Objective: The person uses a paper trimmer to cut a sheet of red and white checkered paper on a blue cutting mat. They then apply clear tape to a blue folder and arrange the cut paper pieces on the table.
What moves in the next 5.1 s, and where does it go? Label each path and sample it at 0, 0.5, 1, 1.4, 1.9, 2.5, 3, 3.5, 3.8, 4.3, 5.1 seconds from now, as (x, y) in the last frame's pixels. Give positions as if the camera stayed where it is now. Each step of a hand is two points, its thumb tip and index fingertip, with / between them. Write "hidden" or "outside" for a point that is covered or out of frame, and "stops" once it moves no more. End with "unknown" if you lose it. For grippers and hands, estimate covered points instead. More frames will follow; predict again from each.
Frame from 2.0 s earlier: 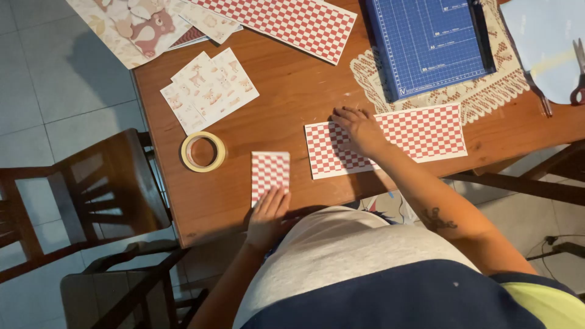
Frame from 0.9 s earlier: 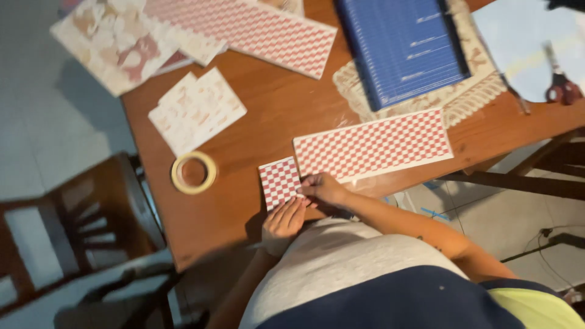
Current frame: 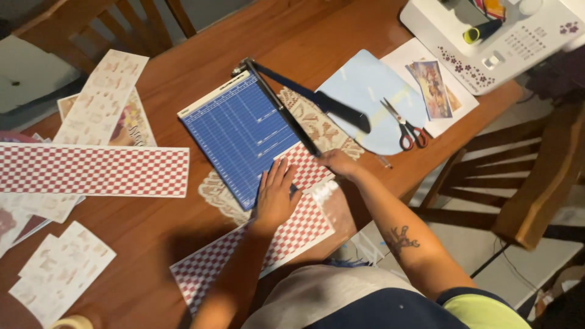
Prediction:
small red-and-white checkered paper piece: (303, 167) (314, 155) (296, 132) (292, 130) (291, 125) (291, 126) (292, 130) (292, 125) (295, 124) stops
blue guillotine paper trimmer: (247, 133) (247, 133) (247, 133) (247, 133) (247, 133) (247, 133) (247, 133) (247, 133) (256, 120) (257, 116) (260, 124)
left hand: (299, 192)/(295, 166) (308, 166)/(310, 139) (305, 152)/(294, 120) (304, 147)/(294, 118) stops
right hand: (314, 159)/(319, 165) (329, 156)/(335, 161) (309, 116)/(312, 121) (298, 105)/(302, 106) (295, 99)/(298, 102) (296, 99)/(298, 101) (305, 112)/(309, 115) (386, 69)/(348, 75) (355, 156)/(352, 130) (367, 143)/(359, 141) (355, 179)/(347, 168)

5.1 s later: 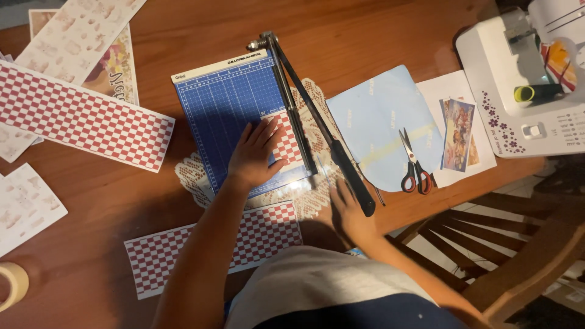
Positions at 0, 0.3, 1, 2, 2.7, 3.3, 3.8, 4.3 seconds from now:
small red-and-white checkered paper piece: (284, 142) (284, 142) (276, 156) (230, 191) stops
long checkered paper strip with blue back: (218, 249) (218, 249) (218, 249) (213, 252) (149, 244) (167, 254) (145, 278) (145, 278)
roll of masking tape: (9, 287) (9, 287) (9, 287) (9, 287) outside (32, 272) (40, 318) outside
left hand: (285, 162)/(282, 127) (288, 163)/(283, 127) (274, 179)/(271, 146) (80, 282)/(72, 275) (11, 294)/outside (21, 309)/(14, 302) outside outside
right hand: (335, 207)/(330, 193) (350, 229)/(358, 207) (326, 188)/(341, 158) (198, 283)/(183, 271) (165, 258)/(168, 257) (159, 222)/(152, 203) (52, 324)/(39, 307) outside

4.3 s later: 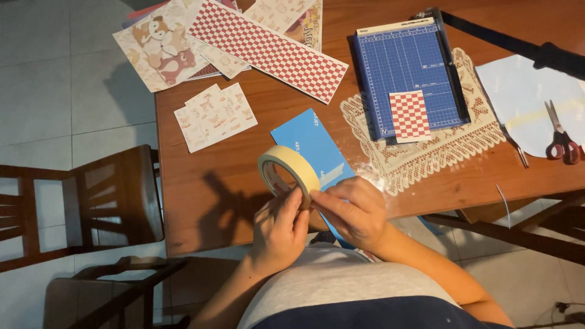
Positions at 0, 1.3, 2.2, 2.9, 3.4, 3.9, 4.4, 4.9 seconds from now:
roll of masking tape: (289, 176) (311, 200) (298, 193) (300, 188) (291, 190) (293, 194) (287, 191) (326, 196)
thin paper offcut: (505, 205) (505, 205) (505, 205) (505, 205) (505, 205) (505, 205) (505, 205) (475, 195)
left hand: (308, 206)/(304, 185) (333, 241)/(336, 218) (316, 228)/(305, 199) (317, 219)/(312, 191) (312, 221)/(309, 193) (316, 227)/(314, 198) (314, 228)/(313, 199) (348, 237)/(351, 208)
right hand: (316, 200)/(313, 193) (356, 243)/(357, 236) (350, 219)/(376, 214) (360, 201)/(355, 197) unknown

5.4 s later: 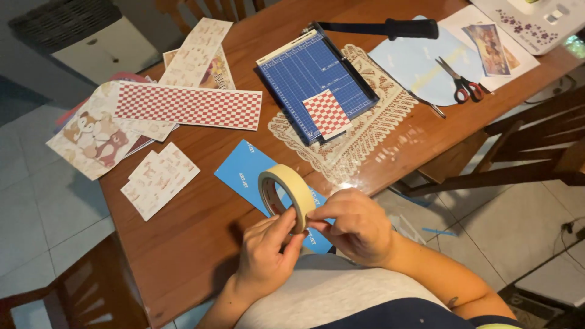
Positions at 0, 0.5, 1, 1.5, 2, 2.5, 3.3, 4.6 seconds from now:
roll of masking tape: (286, 197) (282, 198) (281, 197) (288, 219) (260, 215) (249, 216) (239, 214) (188, 250)
strip of masking tape: hidden hidden hidden hidden (289, 218) (280, 224) (269, 226) (256, 189)
left hand: (301, 230)/(298, 209) (300, 228)/(297, 208) (298, 227)/(297, 205) (295, 234)/(294, 234) (278, 230)/(274, 225) (267, 232)/(263, 224) (257, 232)/(255, 215) (246, 201)/(242, 203)
right hand: (317, 226)/(337, 234) (321, 228)/(338, 235) (323, 219)/(331, 228) (302, 201)/(300, 202) (303, 207)/(305, 210) (294, 213)/(297, 215) (277, 222)/(281, 222) (269, 181)/(273, 176)

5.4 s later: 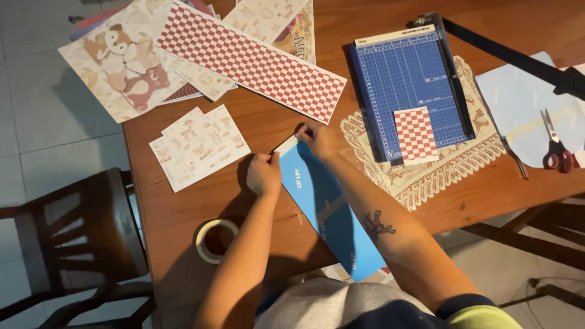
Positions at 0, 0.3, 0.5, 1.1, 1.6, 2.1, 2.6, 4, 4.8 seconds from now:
long checkered paper strip with blue back: (329, 207) (329, 207) (329, 207) (329, 207) (328, 207) (328, 205) (324, 207) (252, 165) (251, 169)
strip of masking tape: (286, 145) (285, 145) (285, 146) (285, 146) (289, 145) (290, 145) (290, 145) (345, 172) (333, 174)
left hand: (277, 154)/(271, 159) (276, 155)/(271, 159) (276, 155)/(270, 160) (277, 156)/(272, 160) (286, 164)/(281, 154) (288, 212)/(284, 192) (344, 275)/(347, 235) (245, 189)/(241, 189) (232, 187)/(225, 183)
right hand: (296, 135)/(298, 135) (296, 134)/(297, 134) (296, 135)/(298, 135) (298, 136)/(300, 135) (299, 161)/(292, 145) (346, 218)/(361, 191) (354, 244)/(373, 224) (353, 189)/(369, 160) (422, 151)/(426, 163)

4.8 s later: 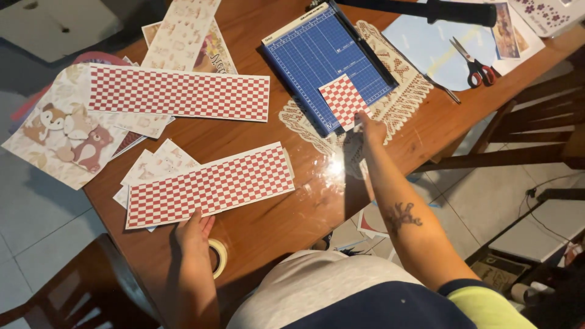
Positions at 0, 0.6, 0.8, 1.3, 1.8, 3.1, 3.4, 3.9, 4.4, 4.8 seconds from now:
small red-and-white checkered paper piece: (345, 101) (335, 150) (322, 161) (314, 169) (314, 196) (305, 171) stops
left hand: (199, 207)/(193, 206) (225, 219)/(216, 212) (271, 203)/(269, 190) (289, 207)/(286, 190) (294, 205)/(291, 206) (281, 167)/(283, 159) (286, 169)/(286, 158) (290, 171)/(288, 156) stops
right hand: (358, 113)/(369, 122) (337, 174)/(345, 171) (325, 185)/(329, 182) (319, 191)/(322, 188) (333, 179)/(336, 170) (318, 172)/(319, 179) stops

